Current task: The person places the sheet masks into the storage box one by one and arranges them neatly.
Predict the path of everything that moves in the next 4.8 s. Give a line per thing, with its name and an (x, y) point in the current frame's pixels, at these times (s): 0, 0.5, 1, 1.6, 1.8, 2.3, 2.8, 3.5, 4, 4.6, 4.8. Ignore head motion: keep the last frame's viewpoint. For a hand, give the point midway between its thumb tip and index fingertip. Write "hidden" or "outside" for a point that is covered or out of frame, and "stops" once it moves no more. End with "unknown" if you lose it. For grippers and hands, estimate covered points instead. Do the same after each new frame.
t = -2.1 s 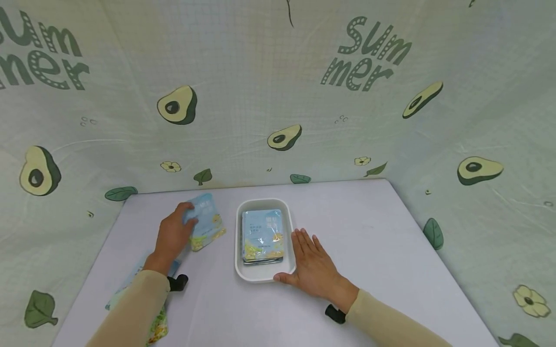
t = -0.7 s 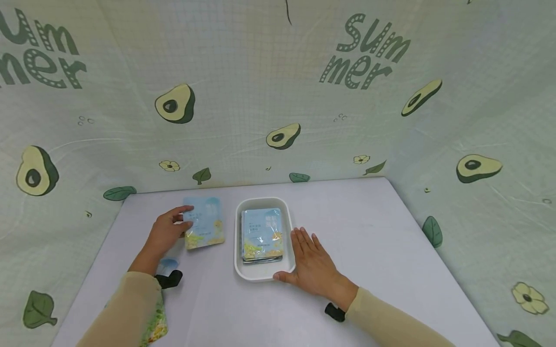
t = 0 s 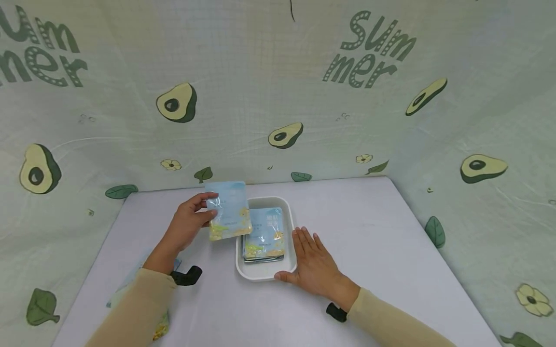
light blue sheet mask packet with yellow flowers: (228, 210) (265, 224) (264, 229) stops
green sheet mask packet: (144, 313) (144, 313) (144, 313) (144, 313) (144, 313) (144, 313) (140, 311) (164, 265) (177, 245) stops
blue sheet mask packet with pink flowers: (145, 280) (145, 280) (145, 280) (145, 280) (145, 280) (145, 280) (145, 280) (162, 246) (170, 236) stops
left hand: (216, 205) (257, 219) (253, 224) (240, 218) (237, 223) (175, 261) (139, 312) (162, 263) (179, 237) stops

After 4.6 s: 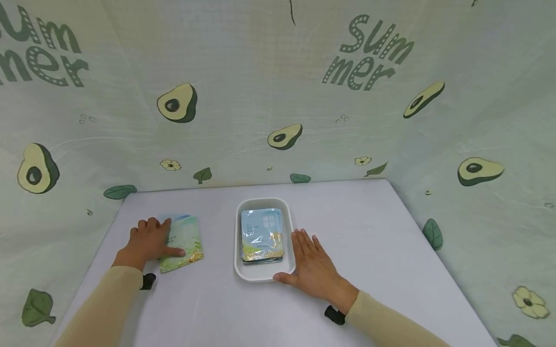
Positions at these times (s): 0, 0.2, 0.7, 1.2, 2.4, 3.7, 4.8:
green sheet mask packet: (181, 244) (181, 244) (182, 238) (185, 232) (193, 233) (261, 229) (260, 235)
left hand: (174, 239) (174, 241) (173, 235) (174, 230) (179, 230) (252, 223) (231, 224)

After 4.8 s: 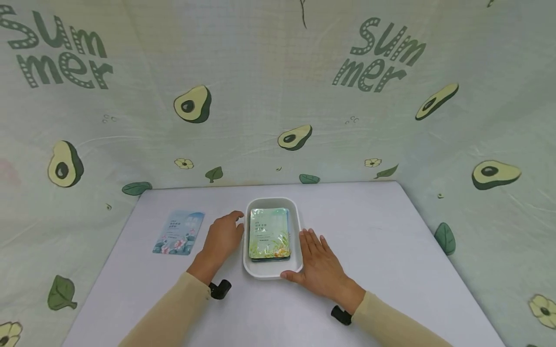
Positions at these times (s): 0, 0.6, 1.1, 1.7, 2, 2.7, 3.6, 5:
blue sheet mask packet with pink flowers: (179, 232) (180, 233) (190, 232) (212, 242) (210, 242) (209, 237) (206, 234) (203, 230)
left hand: (241, 222) (176, 240) (197, 249) (207, 249) (210, 237) (204, 233) (192, 234) (188, 225)

